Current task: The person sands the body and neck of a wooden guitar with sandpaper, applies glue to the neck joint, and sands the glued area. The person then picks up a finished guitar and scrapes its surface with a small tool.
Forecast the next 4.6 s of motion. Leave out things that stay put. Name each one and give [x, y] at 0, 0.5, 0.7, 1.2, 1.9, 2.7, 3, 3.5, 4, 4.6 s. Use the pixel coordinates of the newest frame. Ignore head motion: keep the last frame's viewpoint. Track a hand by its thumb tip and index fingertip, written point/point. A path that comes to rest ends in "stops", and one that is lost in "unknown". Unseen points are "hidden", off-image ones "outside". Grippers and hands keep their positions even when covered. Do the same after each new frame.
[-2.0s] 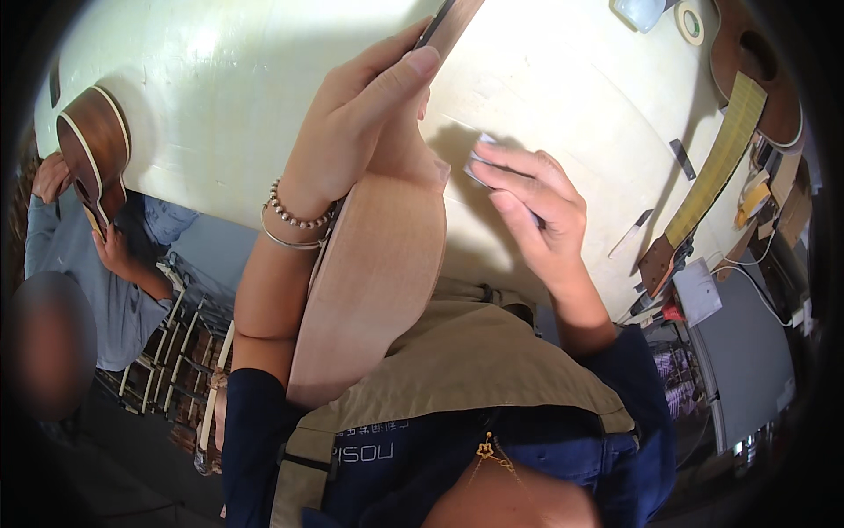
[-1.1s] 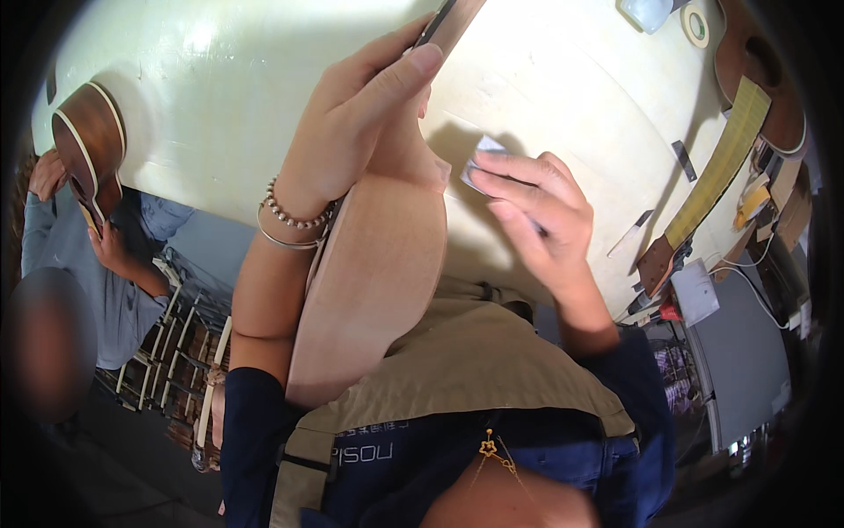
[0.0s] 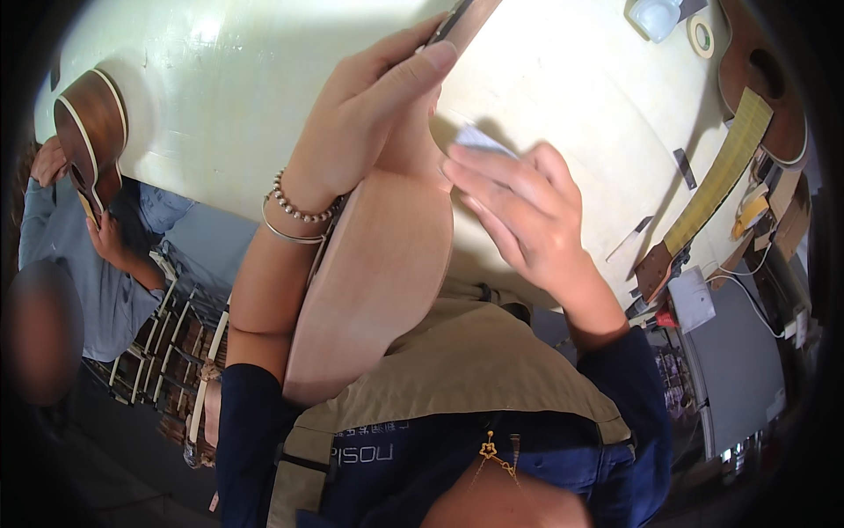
unfinished pale wooden guitar: [393, 215] [393, 217] [394, 216] [392, 214] [392, 218] outside outside [342, 428] [289, 400] [291, 389]
gray sandpaper block: [480, 148] [483, 155] [506, 166] [472, 147] [474, 158] [646, 171] [641, 177] stops
left hand: [443, 43]/[451, 74] [438, 37]/[447, 80] [441, 39]/[442, 84] [435, 39]/[438, 86] [433, 39]/[444, 76] unknown
right hand: [475, 199]/[462, 172] [476, 200]/[455, 174] [505, 206]/[487, 180] [482, 204]/[451, 173] [487, 202]/[463, 175] [576, 220]/[597, 193] [509, 285]/[511, 263] [567, 265]/[498, 203] [510, 240]/[422, 212] [534, 224]/[451, 202]

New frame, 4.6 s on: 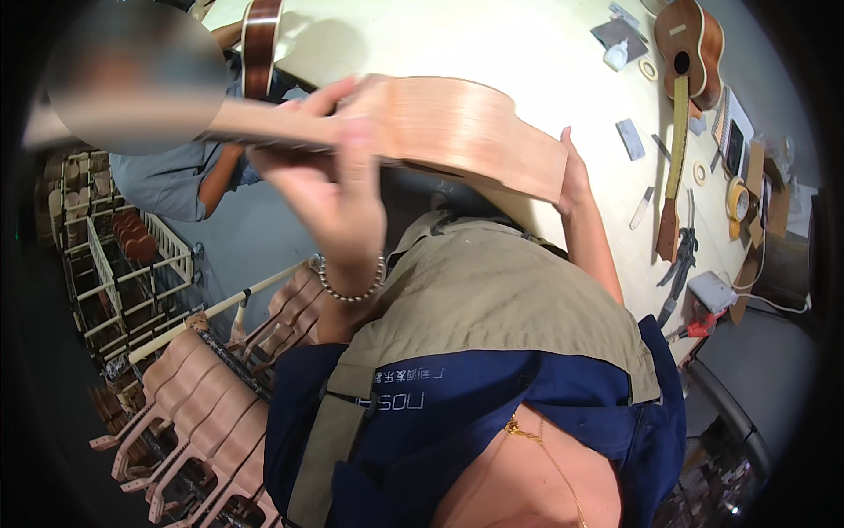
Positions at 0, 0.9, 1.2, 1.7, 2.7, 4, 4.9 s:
unfinished pale wooden guitar: [422, 121] [394, 161] [363, 168] [422, 142] [433, 152] [578, 113] [509, 81]
left hand: [344, 124]/[280, 102] [306, 188]/[325, 169] [368, 187]/[381, 172] [312, 162]/[328, 149] [307, 132]/[322, 101] [569, 47]/[565, 40] [462, 20]/[450, 0]
right hand: [571, 128]/[525, 129] [541, 177]/[532, 107] [485, 219]/[496, 110] [563, 169]/[558, 100] [554, 192]/[576, 118] [587, 170]/[611, 107] [523, 149]/[578, 101]

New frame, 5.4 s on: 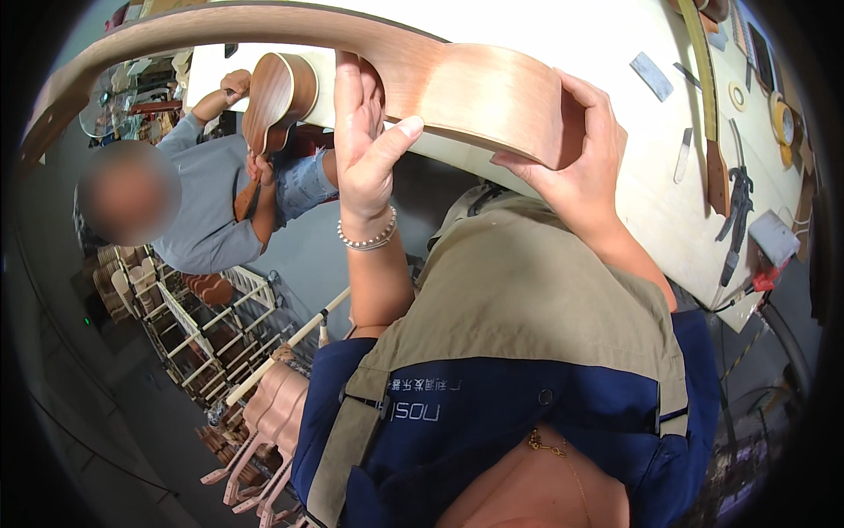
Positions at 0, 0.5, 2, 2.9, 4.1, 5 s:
unfinished pale wooden guitar: [455, 90] [476, 101] [476, 129] [473, 132] [471, 127] [469, 123]
gray sandpaper block: [651, 77] [651, 77] [495, 215] [566, 204] [473, 190] [471, 188]
left hand: [418, 119]/[358, 29] [373, 55]/[375, 5] [434, 196]/[407, 163] [420, 189]/[400, 145] [422, 185]/[400, 143] [417, 180]/[399, 137]
right hand: [500, 157]/[554, 78] [596, 105]/[595, 81] [518, 238]/[499, 203] [588, 196]/[578, 174] [508, 220]/[485, 191] [501, 213]/[482, 188]

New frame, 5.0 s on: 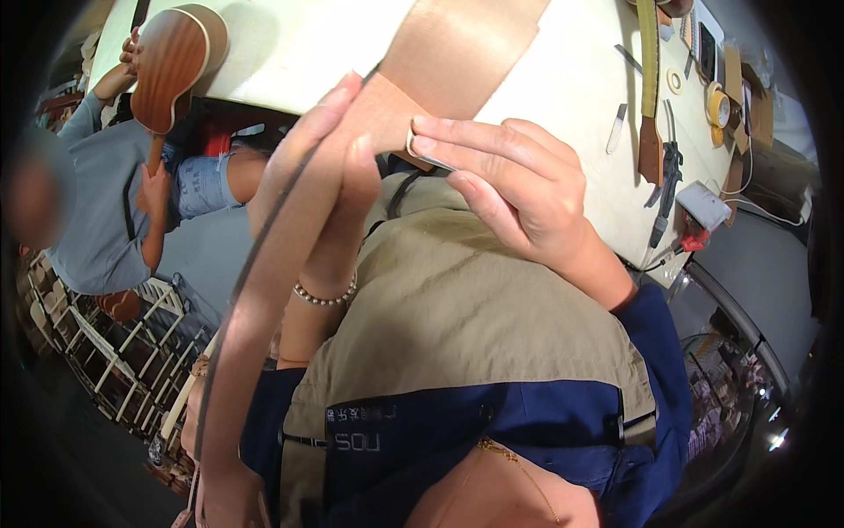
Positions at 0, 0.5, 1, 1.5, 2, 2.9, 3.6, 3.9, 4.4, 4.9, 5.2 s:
unfinished pale wooden guitar: [435, 73] [440, 74] [440, 71] [443, 64] [408, 111] [377, 129] [403, 115] [410, 96] [396, 88] [400, 108] [408, 144]
gray sandpaper block: [425, 152] [452, 171] [421, 154] [574, 125] [593, 57] stops
left hand: [364, 142]/[339, 88] [366, 144]/[341, 92] [362, 144]/[339, 83] [376, 134]/[341, 74] [264, 163]/[284, 113] [246, 177]/[273, 136] [243, 168]/[265, 140] [248, 153]/[274, 116] [237, 158]/[266, 120] [244, 167]/[256, 102] [201, 208]/[242, 84]
right hand: [459, 181]/[442, 151] [465, 190]/[452, 161] [453, 188]/[442, 156] [585, 138]/[575, 121] [593, 81]/[553, 66] [626, 106]/[571, 73] [649, 127]/[582, 63] [671, 127]/[595, 52] [662, 103]/[583, 54] [595, 119]/[565, 86] [590, 108]/[582, 68]

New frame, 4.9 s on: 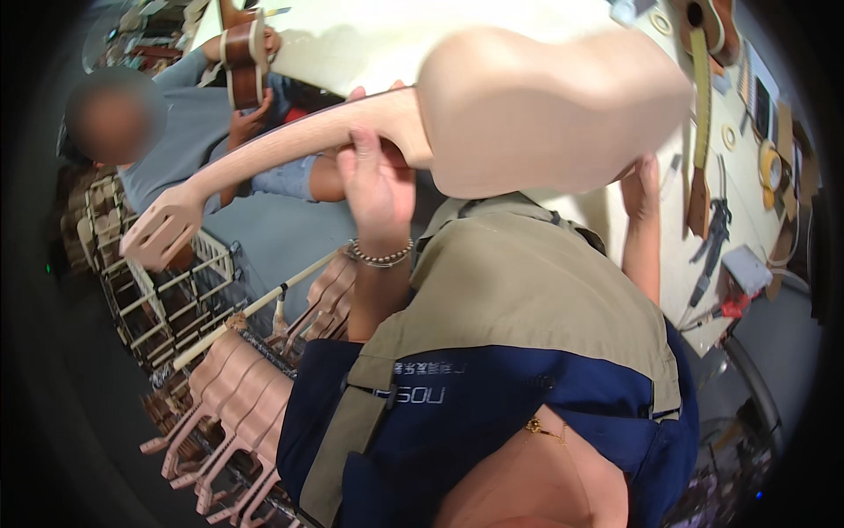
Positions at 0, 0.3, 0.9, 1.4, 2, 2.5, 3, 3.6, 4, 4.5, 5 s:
unfinished pale wooden guitar: [475, 119] [472, 148] [514, 144] [538, 115] [503, 99] [445, 148] [270, 277] [312, 358] [362, 365] [394, 336] [371, 350]
left hand: [345, 127]/[362, 87] [305, 143]/[356, 69] [426, 100]/[409, 52] [414, 85]/[403, 42] [353, 97]/[384, 54] [326, 133]/[310, 100] [245, 218]/[236, 212] [285, 297]/[266, 295] [310, 324]/[308, 325] [402, 323]/[402, 327] [378, 340]/[376, 345]
right hand: [643, 160]/[623, 130] [639, 148]/[638, 113] [631, 151]/[631, 126] [668, 159]/[647, 134] [662, 158]/[627, 134] [607, 146]/[563, 149] [545, 108]/[502, 124] [481, 118]/[458, 148] [460, 140]/[453, 170] [454, 203]/[456, 220] [450, 243]/[458, 246]

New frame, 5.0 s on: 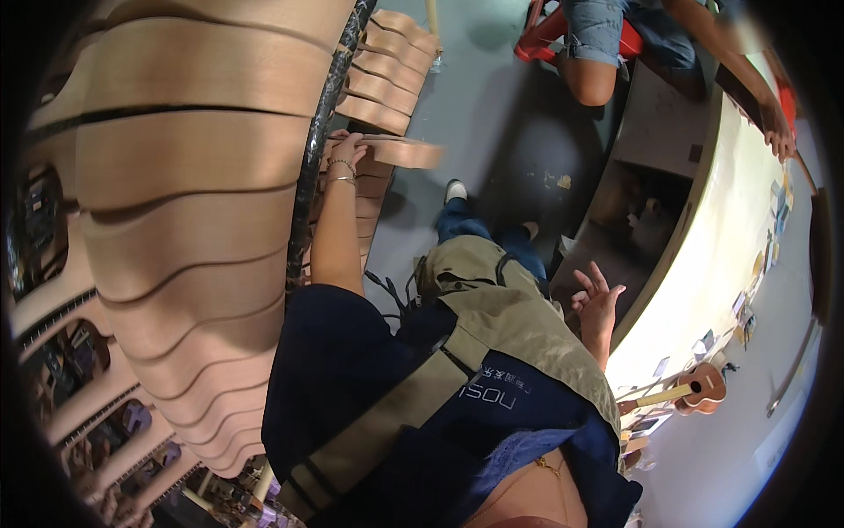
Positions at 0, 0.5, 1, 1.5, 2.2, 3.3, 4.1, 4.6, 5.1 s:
unfinished pale wooden guitar: [389, 150] [363, 135] [390, 110] [390, 110] hidden hidden hidden hidden hidden
glossy brown guitar with taped fretboard: [686, 391] [686, 391] [686, 391] [686, 391] [694, 402] [746, 333] [737, 372] stops
small metal scraper blade: hidden hidden hidden hidden hidden [622, 386] [727, 372] [714, 362] [727, 376]
left hand: [360, 133]/[349, 132] [314, 122]/[313, 124] [348, 117]/[358, 116] [511, 168]/[506, 162] [659, 324]/[666, 327] [762, 329]/[769, 323] [728, 359]/[737, 360] unknown
right hand: [626, 284]/[591, 265] [620, 302]/[590, 286] [598, 303]/[579, 289] [617, 371]/[618, 371] [648, 393]/[647, 391] [617, 387]/[615, 389] [722, 370]/[717, 369] [705, 366]/[708, 367] [722, 375]/[719, 371]

